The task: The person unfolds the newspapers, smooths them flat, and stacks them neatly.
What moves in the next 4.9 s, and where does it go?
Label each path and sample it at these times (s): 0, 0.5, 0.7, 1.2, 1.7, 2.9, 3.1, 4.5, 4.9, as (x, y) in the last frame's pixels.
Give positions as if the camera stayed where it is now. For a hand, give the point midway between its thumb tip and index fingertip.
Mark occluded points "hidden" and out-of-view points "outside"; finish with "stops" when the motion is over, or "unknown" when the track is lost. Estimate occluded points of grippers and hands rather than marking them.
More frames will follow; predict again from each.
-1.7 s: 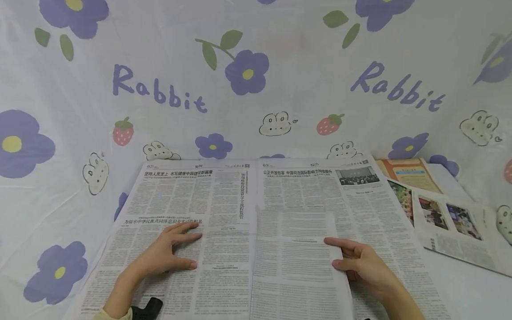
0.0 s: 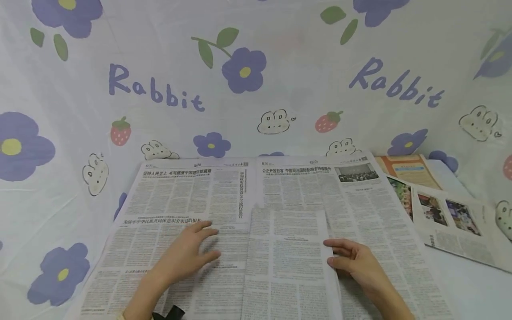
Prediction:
folded newspaper with red masthead: (290, 265) (292, 266) (287, 267) (279, 267) (279, 267) (283, 267) (283, 267) (297, 269) (298, 267)
left hand: (229, 237) (297, 255) (305, 255) (307, 249) (303, 248) (300, 254) (300, 255) (298, 250) (258, 237)
right hand: (323, 241) (322, 241) (318, 243) (314, 242) (307, 246) (310, 254) (311, 253) (322, 249) (338, 241)

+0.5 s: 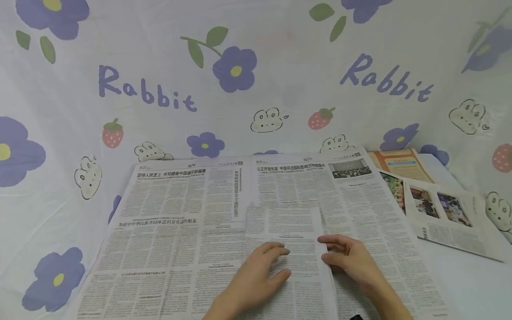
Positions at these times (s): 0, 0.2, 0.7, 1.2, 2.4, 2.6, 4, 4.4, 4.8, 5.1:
folded newspaper with red masthead: (288, 263) (282, 264) (275, 264) (275, 264) (278, 264) (279, 264) (292, 266) (293, 263) (283, 263) (284, 265)
left hand: (292, 252) (300, 251) (302, 245) (298, 245) (296, 251) (295, 252) (293, 247) (253, 236) (223, 237) (216, 241)
right hand: (317, 238) (313, 239) (309, 238) (302, 243) (305, 251) (306, 250) (317, 245) (332, 237) (344, 235) (347, 236)

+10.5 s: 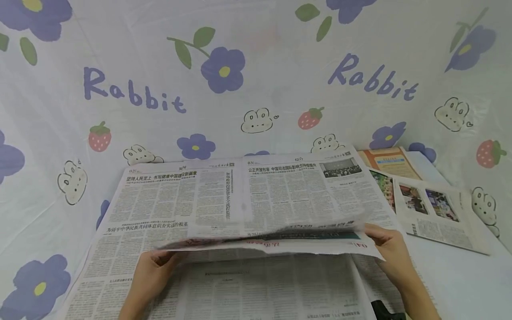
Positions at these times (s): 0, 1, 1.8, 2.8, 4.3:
folded newspaper with red masthead: (268, 251) (269, 242) (268, 230) stops
left hand: (198, 241) (201, 230) (208, 204) (207, 209) (208, 211)
right hand: (346, 228) (343, 216) (331, 183) (327, 200) (325, 201)

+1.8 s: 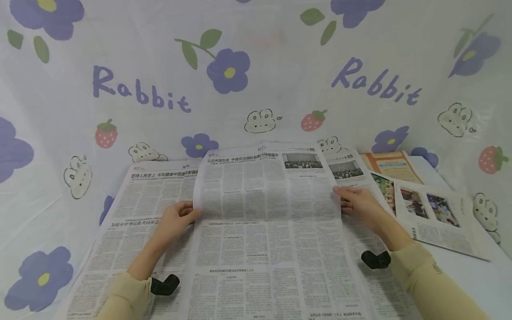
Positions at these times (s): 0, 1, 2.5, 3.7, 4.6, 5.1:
left hand: (210, 202) (209, 207) (210, 209) (306, 220) (333, 213) (333, 217)
right hand: (332, 185) (328, 201) (326, 203) (344, 220) (335, 223) (332, 223)

